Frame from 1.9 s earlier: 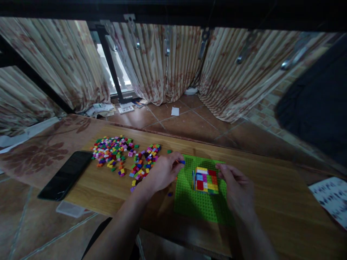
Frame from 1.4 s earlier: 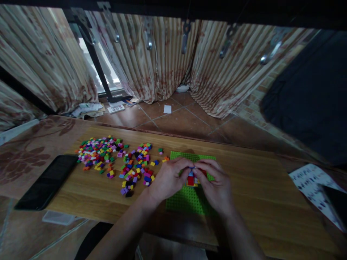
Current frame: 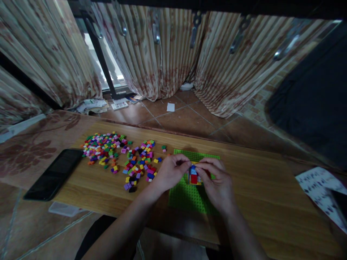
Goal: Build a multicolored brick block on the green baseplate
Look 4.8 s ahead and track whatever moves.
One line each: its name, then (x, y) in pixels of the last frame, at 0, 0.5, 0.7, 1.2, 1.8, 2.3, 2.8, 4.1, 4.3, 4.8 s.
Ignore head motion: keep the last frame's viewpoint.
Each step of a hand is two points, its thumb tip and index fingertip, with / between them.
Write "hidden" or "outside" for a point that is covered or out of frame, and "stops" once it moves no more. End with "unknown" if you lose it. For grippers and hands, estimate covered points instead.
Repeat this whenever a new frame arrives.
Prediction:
left hand: (192, 164)/(192, 168) (193, 165)/(192, 168) (193, 165)/(192, 168) (194, 165)/(192, 168) (193, 165)/(192, 168) (172, 148)/(172, 153) (154, 152)/(157, 155) (186, 160)/(188, 160) (193, 163)/(195, 162) (194, 166)/(195, 165)
right hand: (198, 168)/(194, 168) (197, 168)/(194, 167) (199, 168)/(195, 165) (204, 172)/(194, 168) (202, 172)/(193, 169) (219, 166)/(212, 163) (217, 172)/(212, 168) (204, 169)/(202, 167) (201, 170)/(198, 170) (201, 167)/(202, 164)

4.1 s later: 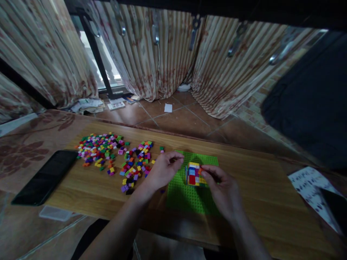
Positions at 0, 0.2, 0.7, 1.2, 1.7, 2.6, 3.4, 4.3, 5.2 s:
green baseplate with brick block: (193, 183) (193, 183) (193, 183) (193, 183) (193, 183) (193, 183) (193, 183) (186, 178) (186, 179)
small orange brick: (201, 170) (197, 172) (197, 170) (196, 170) (187, 166) stops
small magenta brick: hidden hidden hidden hidden hidden hidden hidden (148, 155) (190, 177)
left hand: (184, 161)/(186, 161) (191, 164)/(193, 163) (192, 167)/(192, 166) (192, 167)/(192, 166) (190, 165)/(193, 167) (183, 165)/(186, 162) (144, 175)/(150, 176) (144, 171)/(146, 172) (190, 178)/(190, 179)
right hand: (202, 170)/(200, 168) (199, 171)/(196, 171) (199, 168)/(199, 165) (199, 168)/(196, 165) (212, 164)/(212, 158) (198, 169)/(199, 161) (191, 177)/(196, 155) (186, 179)/(193, 156) (189, 183)/(186, 176)

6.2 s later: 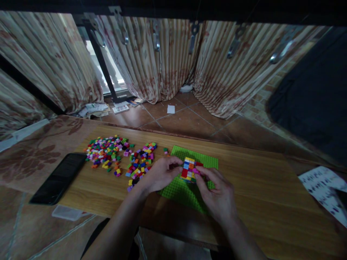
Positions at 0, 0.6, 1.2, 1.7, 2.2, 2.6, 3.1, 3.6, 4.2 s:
small magenta brick: (196, 171) (198, 169) (160, 199) (157, 200) (156, 201) (173, 188) (198, 162) stops
small dark blue brick: hidden hidden hidden hidden hidden (159, 180) (172, 160) (182, 160) (183, 161)
left hand: (182, 169)/(185, 170) (176, 165)/(179, 165) (154, 178)/(158, 178) (155, 176)/(157, 179) (151, 180)/(159, 180) (153, 181)/(156, 186) (171, 163)/(171, 164) (182, 163)/(182, 164) (182, 164)/(183, 166)
right hand: (197, 175)/(194, 169) (201, 172)/(198, 169) (167, 204)/(158, 201) (162, 204)/(157, 201) (160, 203)/(158, 203) (178, 192)/(173, 189) (200, 165)/(197, 161) (200, 166)/(199, 159) (194, 167)/(194, 160)

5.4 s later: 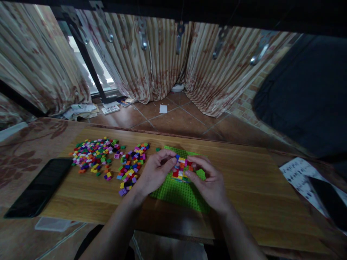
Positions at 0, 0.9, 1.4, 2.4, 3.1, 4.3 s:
small dark blue brick: (177, 157) (191, 161) (189, 162) stops
left hand: (179, 160)/(178, 159) (173, 159)/(174, 158) (176, 163)/(178, 161) (176, 163)/(177, 162) (149, 158)/(153, 159) (158, 151)/(160, 153)
right hand: (187, 171)/(187, 159) (191, 165)/(191, 160) (187, 167)/(188, 161) (187, 163)/(186, 161) (185, 184)/(189, 157) (195, 170)/(196, 156)

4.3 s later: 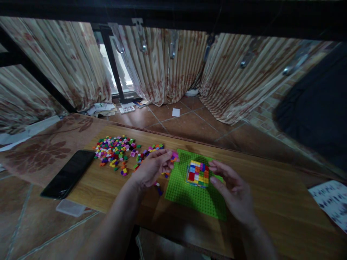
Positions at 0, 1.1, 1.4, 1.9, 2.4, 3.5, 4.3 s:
small magenta brick: (175, 155) (199, 182) (198, 175) (197, 176) (217, 169) (228, 168) (223, 167)
left hand: (175, 154)/(176, 156) (199, 180)/(195, 181) (195, 176)/(195, 176) (197, 176)/(194, 177) (186, 166)/(183, 166) (131, 141)/(132, 141) (134, 137)/(136, 138)
right hand: (211, 178)/(213, 163) (198, 183)/(197, 181) (198, 178)/(196, 174) (197, 179)/(194, 175) (215, 172)/(214, 167) (223, 169)/(227, 163) (217, 168)/(222, 161)

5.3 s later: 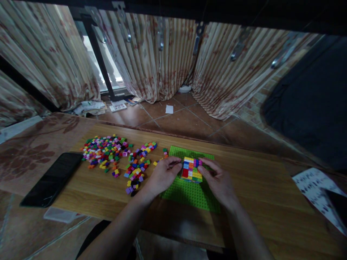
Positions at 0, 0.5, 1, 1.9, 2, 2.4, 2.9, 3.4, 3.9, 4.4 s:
left hand: (183, 165)/(185, 164) (183, 166)/(185, 165) (182, 167)/(184, 166) (182, 167)/(185, 166) (182, 167)/(185, 166) (180, 163)/(183, 163) (153, 146)/(155, 146) (141, 151)/(145, 150) (141, 157)/(143, 155) (152, 153)/(153, 155)
right hand: (199, 167)/(198, 160) (200, 166)/(197, 160) (198, 168)/(198, 160) (201, 162)/(198, 161) (200, 163)/(198, 162) (202, 162)/(199, 160) (213, 160)/(208, 160) (210, 161)/(208, 162) stops

